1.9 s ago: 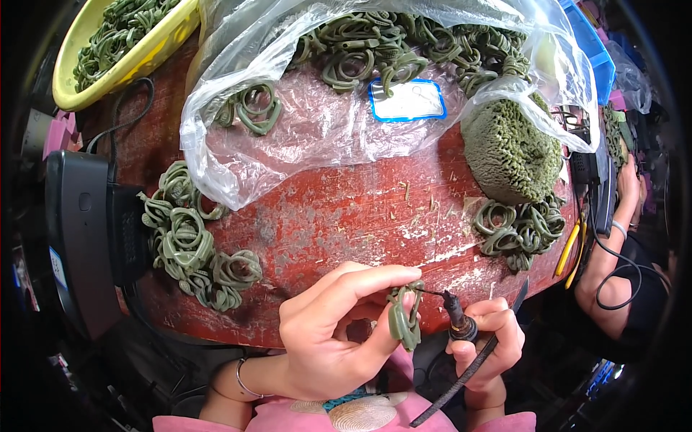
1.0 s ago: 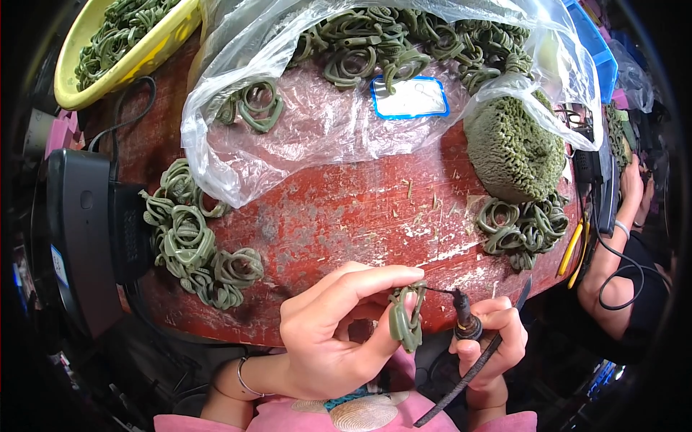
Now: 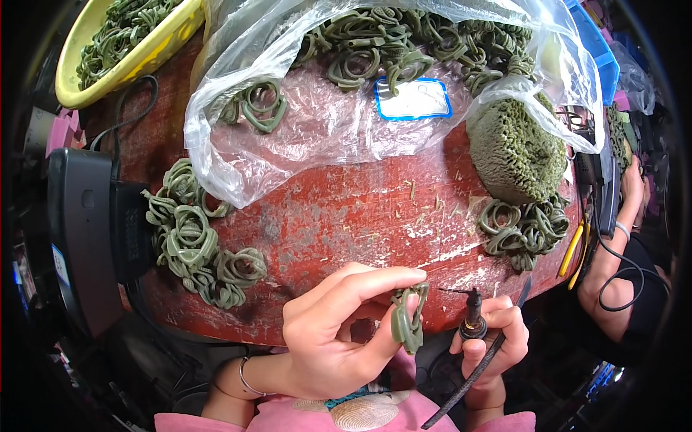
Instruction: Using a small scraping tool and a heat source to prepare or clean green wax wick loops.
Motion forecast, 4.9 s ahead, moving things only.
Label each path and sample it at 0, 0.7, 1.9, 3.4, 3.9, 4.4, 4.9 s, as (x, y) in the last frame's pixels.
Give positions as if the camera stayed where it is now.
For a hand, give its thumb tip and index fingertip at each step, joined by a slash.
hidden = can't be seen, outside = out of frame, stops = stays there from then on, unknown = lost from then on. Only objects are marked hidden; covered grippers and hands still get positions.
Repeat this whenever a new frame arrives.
green wax ring piece: (409, 318) (403, 311) (406, 301) (474, 310) (476, 335) (471, 326) (456, 317)
black soldering iron: (472, 323) (474, 324) (576, 161) (578, 185) stops
black-wrapped scraping blade: (486, 360) (487, 360) (567, 221) (503, 375) (508, 383) (536, 388) (505, 390)
left hand: (410, 302)/(409, 273) (405, 299)/(407, 266) (394, 291)/(386, 261) (437, 327)/(447, 285) (437, 337)/(461, 313) (434, 339)/(449, 319) (436, 332)/(435, 313)
right hand: (461, 345)/(482, 320) (459, 355)/(484, 318) (581, 173)/(582, 180) (461, 335)/(500, 307) (467, 344)/(502, 325) (538, 403)/(533, 338) (457, 363)/(493, 340)

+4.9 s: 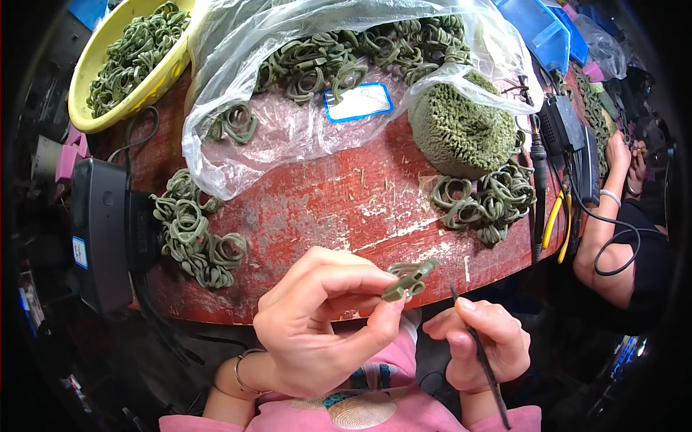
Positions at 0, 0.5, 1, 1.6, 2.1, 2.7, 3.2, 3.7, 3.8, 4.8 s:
green wax ring piece: (410, 280) (416, 284) (417, 289) (410, 273) (408, 291) (407, 307) (406, 309) (401, 311) (404, 313) (387, 264)
black soldering iron: (537, 153) (537, 153) (537, 153) (537, 153) (537, 153) (537, 153) (537, 153) (537, 153) (537, 153) (566, 178)
black-wrapped scraping blade: (482, 359) (480, 362) (503, 348) (509, 327) (488, 353) (489, 366) (482, 368) (467, 374) (464, 383) (563, 264)
left hand: (396, 298)/(386, 274) (398, 303)/(394, 278) (393, 302)/(389, 282) (394, 288)/(390, 272) (387, 300)/(381, 284) (385, 316)/(381, 302) (379, 322)/(376, 312) (377, 330)/(375, 306) (378, 333)/(378, 308) (382, 281)/(366, 255)
right hand: (429, 334)/(455, 303) (421, 348)/(440, 320) (454, 358)/(454, 318) (436, 342)/(456, 304) (426, 347)/(441, 317) (423, 365)/(445, 333) (454, 383)/(458, 337) (436, 378)/(450, 336) (423, 387)/(433, 344) (552, 194)/(559, 188)

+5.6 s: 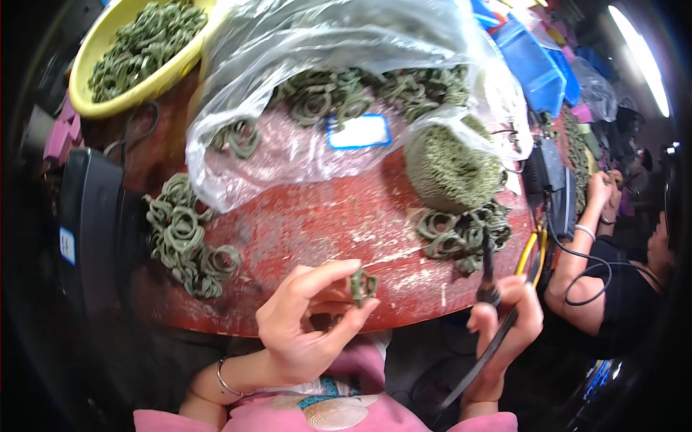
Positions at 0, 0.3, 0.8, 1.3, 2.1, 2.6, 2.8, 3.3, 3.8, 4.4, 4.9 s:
green wax ring piece: (362, 287) (363, 287) (359, 285) (360, 287) (357, 286) (368, 291) (374, 289) (374, 290) (372, 286) (377, 296) (369, 323)
black soldering iron: (488, 289) (422, 318) (417, 316) (416, 317) (428, 319) (436, 322) (437, 322) (440, 321) (440, 319) (468, 322) (523, 177)
black-wrapped scraping blade: (491, 348) (443, 355) (441, 354) (441, 353) (448, 352) (449, 352) (449, 352) (448, 352) (445, 367) (467, 373) (517, 222)
left hand: (365, 299)/(348, 259) (360, 301)/(343, 262) (370, 296)/(346, 270) (364, 306)/(336, 273) (371, 297)/(343, 273) (349, 307)/(334, 284) (354, 307)/(334, 291) (357, 314)/(344, 285) (361, 300)/(353, 273) (359, 317)/(349, 282) (347, 317)/(369, 286)
right hand: (462, 305)/(493, 296) (397, 334)/(434, 316) (397, 334)/(430, 319) (395, 335)/(430, 317) (402, 341)/(434, 319) (410, 342)/(436, 320) (410, 343)/(435, 321) (417, 341)/(439, 318) (420, 355)/(430, 312) (463, 345)/(467, 313) (516, 179)/(516, 191)

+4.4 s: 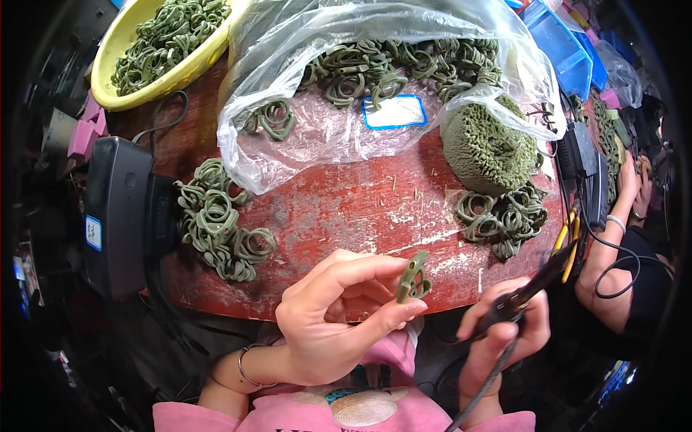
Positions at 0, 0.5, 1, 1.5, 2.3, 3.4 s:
green wax ring piece: (414, 279) (406, 307) (413, 313) (419, 325) (410, 280) (403, 254)
black soldering iron: (506, 307) (557, 160) (553, 176) (553, 176) (553, 176) (444, 307)
black-wrapped scraping blade: (500, 363) (552, 208) (586, 324) (519, 371) (465, 344) (462, 342)
left hand: (395, 301)/(386, 264) (383, 301)/(408, 266) (412, 310)/(405, 270) (423, 327)/(435, 283) (405, 308)/(410, 282) (394, 278)/(391, 255)
right hand: (499, 332)/(502, 300) (550, 163)/(550, 176) (620, 322)/(601, 220) (456, 375)/(455, 346) (433, 319)/(444, 289) (413, 330)/(452, 310)

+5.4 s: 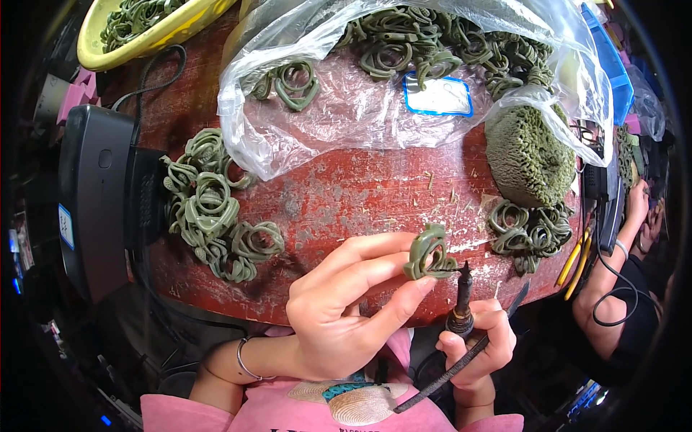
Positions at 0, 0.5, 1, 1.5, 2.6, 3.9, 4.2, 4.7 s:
black soldering iron: (461, 315) (459, 314) (459, 314) (459, 314) (466, 317) (468, 315) (476, 320) (511, 318)
black-wrapped scraping blade: (468, 356) (469, 356) (469, 355) (470, 355) (469, 356) (468, 356) (473, 356) (490, 358)
right hand: (424, 337)/(466, 323) (425, 337)/(466, 321) (425, 337)/(464, 322) (424, 337)/(465, 322) (422, 337)/(466, 319) (421, 337)/(464, 321) (425, 341)/(468, 322) (467, 333)/(499, 319)

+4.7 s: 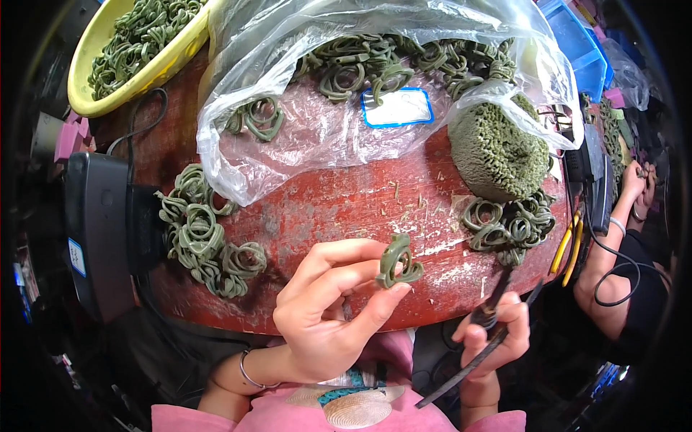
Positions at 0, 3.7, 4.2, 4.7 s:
black soldering iron: (486, 313) (552, 222) stops
left hand: (400, 286)/(387, 265) (372, 285)/(363, 265) (380, 284)/(371, 263) (386, 279)/(378, 262)

